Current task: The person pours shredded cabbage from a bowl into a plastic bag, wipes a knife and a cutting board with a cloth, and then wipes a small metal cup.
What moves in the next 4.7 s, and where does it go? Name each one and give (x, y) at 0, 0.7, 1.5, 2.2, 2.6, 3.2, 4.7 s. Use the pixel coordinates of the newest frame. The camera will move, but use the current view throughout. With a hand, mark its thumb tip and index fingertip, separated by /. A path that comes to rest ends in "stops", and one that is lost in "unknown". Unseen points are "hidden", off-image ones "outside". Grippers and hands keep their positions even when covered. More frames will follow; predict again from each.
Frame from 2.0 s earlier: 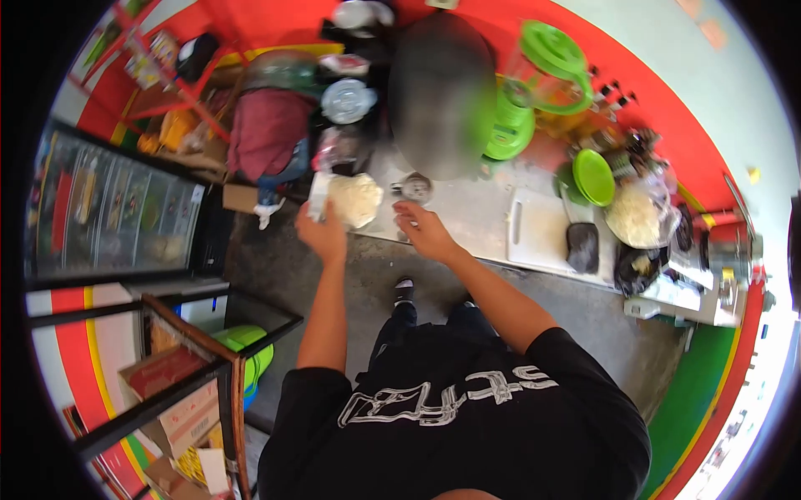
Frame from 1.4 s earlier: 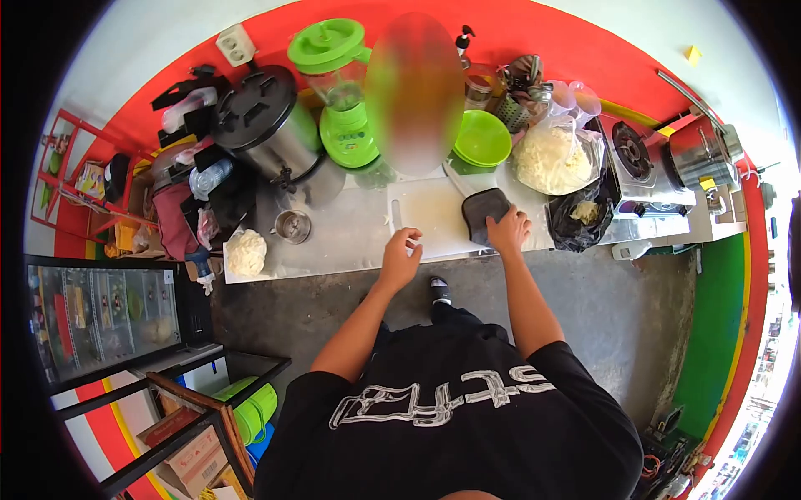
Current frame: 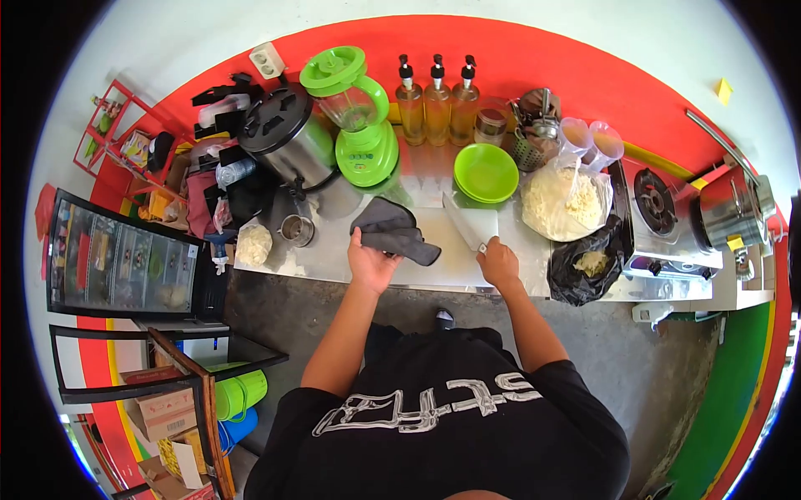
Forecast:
dark grey cloth: (393, 232) (441, 221) (389, 262) (321, 269) (360, 264) (366, 231) (424, 215)
steel kitchen knife: (468, 230) (458, 176) (374, 198) (358, 254) (380, 231) (376, 234) (413, 213)
left hand: (357, 227)/(383, 216) (453, 224)/(449, 216) (374, 241)/(386, 240) (352, 290)/(360, 286) (373, 278)/(381, 271) (363, 263)/(375, 258) (395, 250)/(415, 260)
right hand: (481, 256)/(492, 250) (457, 211)/(453, 207) (397, 243)/(399, 234) (346, 248)/(346, 233) (376, 250)/(379, 233) (375, 208)/(390, 194) (425, 206)/(437, 197)

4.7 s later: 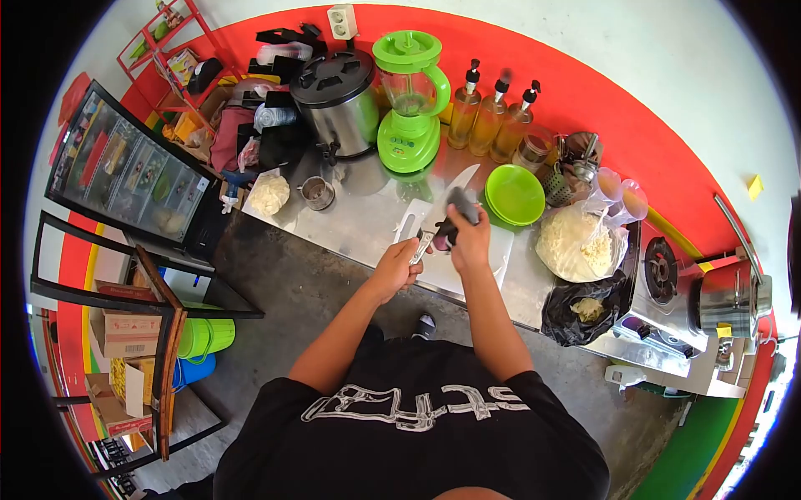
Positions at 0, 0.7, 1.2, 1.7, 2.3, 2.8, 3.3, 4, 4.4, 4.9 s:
dark grey cloth: (458, 212) (443, 211) (454, 214) (467, 207) (458, 226) (481, 211) (447, 237) (460, 225) (471, 214) (478, 230)
steel kitchen knife: (439, 210) (432, 210) (440, 200) (456, 225) (451, 196) (454, 234) (456, 214) (445, 219) (443, 238) (365, 202)
left hand: (415, 239)/(430, 254) (409, 239)/(423, 255) (416, 230)/(430, 247) (432, 246)/(442, 264) (432, 237)/(424, 225) (429, 266)/(423, 254) (428, 245)/(429, 243) (421, 246)/(421, 247) (415, 257)/(414, 258) (354, 227)/(354, 226)
right hand: (454, 207)/(467, 202) (434, 212)/(435, 209) (482, 203)/(455, 195) (478, 199)/(478, 194) (471, 216)/(462, 212) (486, 202)/(489, 197) (447, 231)/(446, 226) (465, 209)/(462, 205) (473, 203)/(480, 201) (494, 219)/(498, 217)

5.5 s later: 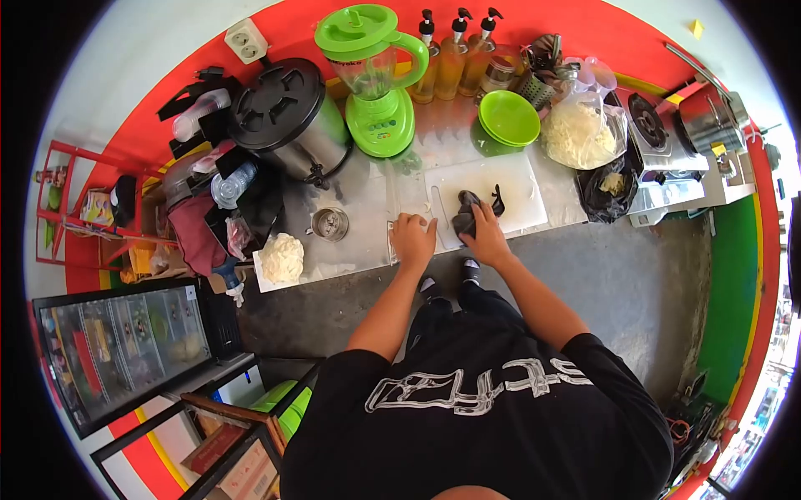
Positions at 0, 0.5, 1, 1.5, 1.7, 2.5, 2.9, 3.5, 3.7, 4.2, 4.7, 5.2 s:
dark grey cloth: (469, 212) (492, 200) (498, 195) (466, 160) (494, 161) (507, 167) (481, 155) (515, 192) (505, 186) (513, 183) (492, 199) (506, 167)
white cutting board: (484, 200) (486, 196) (473, 180) (484, 183) (482, 186) (479, 186) (483, 189) (474, 181) (476, 176) (467, 170) (497, 172) (488, 190)
left hand: (431, 223)/(425, 225) (446, 218)/(439, 224) (435, 187)/(431, 193) (459, 196)/(456, 175) (456, 197)/(455, 174) (458, 178)/(456, 172) (450, 170)/(459, 168) (455, 178)/(450, 176) (459, 175)/(457, 172) (441, 172)/(434, 177) (470, 171)/(468, 174) (479, 202)/(474, 207)
right hand: (465, 232)/(476, 202) (493, 211)/(499, 198) (511, 219)/(497, 200) (485, 189)/(463, 165) (502, 188)/(489, 161) (513, 197)/(502, 172) (498, 184)/(481, 154) (527, 210)/(510, 188) (516, 211)/(505, 175) (526, 212)/(514, 192) (487, 214)/(485, 173) (505, 158)/(513, 145)

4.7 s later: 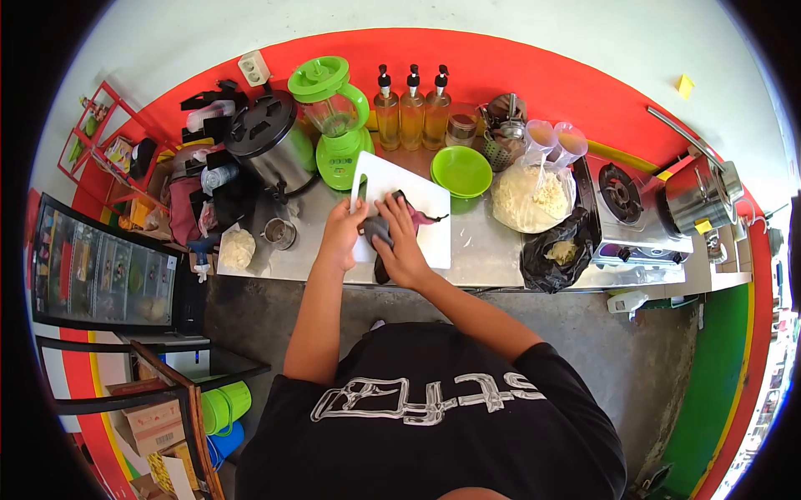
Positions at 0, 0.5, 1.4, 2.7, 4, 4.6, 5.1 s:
dark grey cloth: (380, 231) (430, 214) (452, 210) (452, 196) (461, 256) (452, 263) (450, 252)
white cutting board: (403, 212) (377, 222) (407, 223) (388, 204) (378, 255) (395, 239) (396, 241)
left hand: (365, 204)/(361, 206) (352, 226)/(345, 228) (379, 233)/(372, 238) (355, 247)/(354, 205) (334, 294)/(331, 256) (357, 255)/(338, 229) (334, 260)/(326, 230)
right hand: (376, 244)/(376, 207) (427, 205)/(443, 196) (454, 205)/(459, 200) (450, 218)/(461, 180) (443, 237)/(440, 233) (441, 250)/(452, 242) (441, 250)/(447, 239)

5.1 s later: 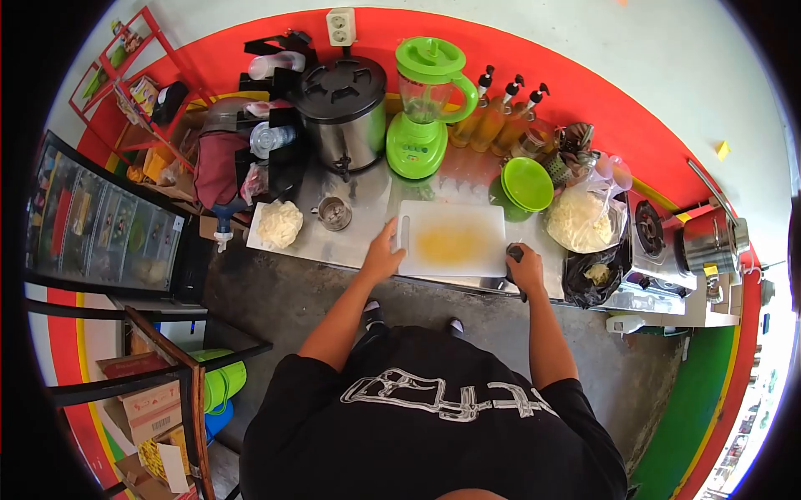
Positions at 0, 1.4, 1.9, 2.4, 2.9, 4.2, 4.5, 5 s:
dark grey cloth: (516, 260) (425, 235) (448, 226) (482, 227) (473, 252) (483, 240) (482, 244) (457, 257)
small metal cup: (334, 211) (406, 241) (428, 234) (462, 236) (447, 237) (460, 241) (469, 247) (432, 246)
left hand: (403, 252)/(396, 218) (431, 256)/(404, 221) (450, 248)/(422, 216) (484, 259)/(455, 208) (469, 260)/(443, 217) (482, 262)/(456, 217) (490, 267)/(466, 223) (449, 263)/(424, 231)
right hand: (509, 257)/(514, 248) (426, 217)/(416, 193) (459, 229)/(444, 214) (455, 194)/(437, 207) (467, 214)/(443, 216) (486, 235)/(475, 219) (468, 208)/(449, 221) (454, 234)/(433, 239)

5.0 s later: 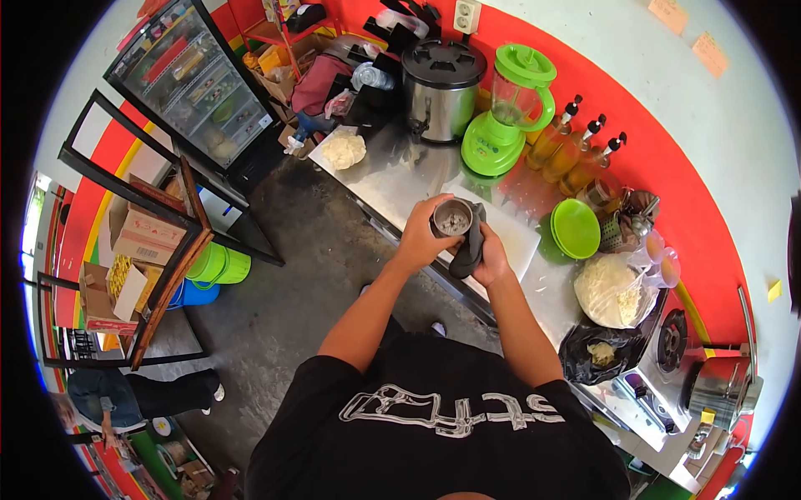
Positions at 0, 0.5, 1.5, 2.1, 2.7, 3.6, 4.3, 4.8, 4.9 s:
dark grey cloth: (471, 244) (481, 230) (515, 265) (497, 222) (544, 260) (551, 266) (519, 290) (515, 267) (522, 232)
white cutting board: (489, 242) (489, 242) (480, 236) (508, 242) (495, 235) (522, 223) (529, 230) (474, 211) (439, 200)
small metal cup: (452, 219) (408, 191) (400, 185) (400, 185) (400, 185) (400, 185) (400, 185) (400, 185) hidden
left hand: (458, 239)/(450, 197) (417, 202)/(406, 170) (438, 216)/(434, 208) (477, 216)/(480, 213) (454, 218)/(447, 213) (489, 215)/(481, 220) (472, 218)/(464, 224) (413, 204)/(415, 205) (379, 193)/(385, 194)
right hand: (478, 221)/(458, 215) (479, 235)/(478, 230) (506, 282)/(522, 276) (490, 238)/(511, 221) (545, 257)/(555, 249) (554, 262)/(566, 254) (546, 264)/(528, 257) (545, 241)/(530, 223) (541, 226)/(528, 209)

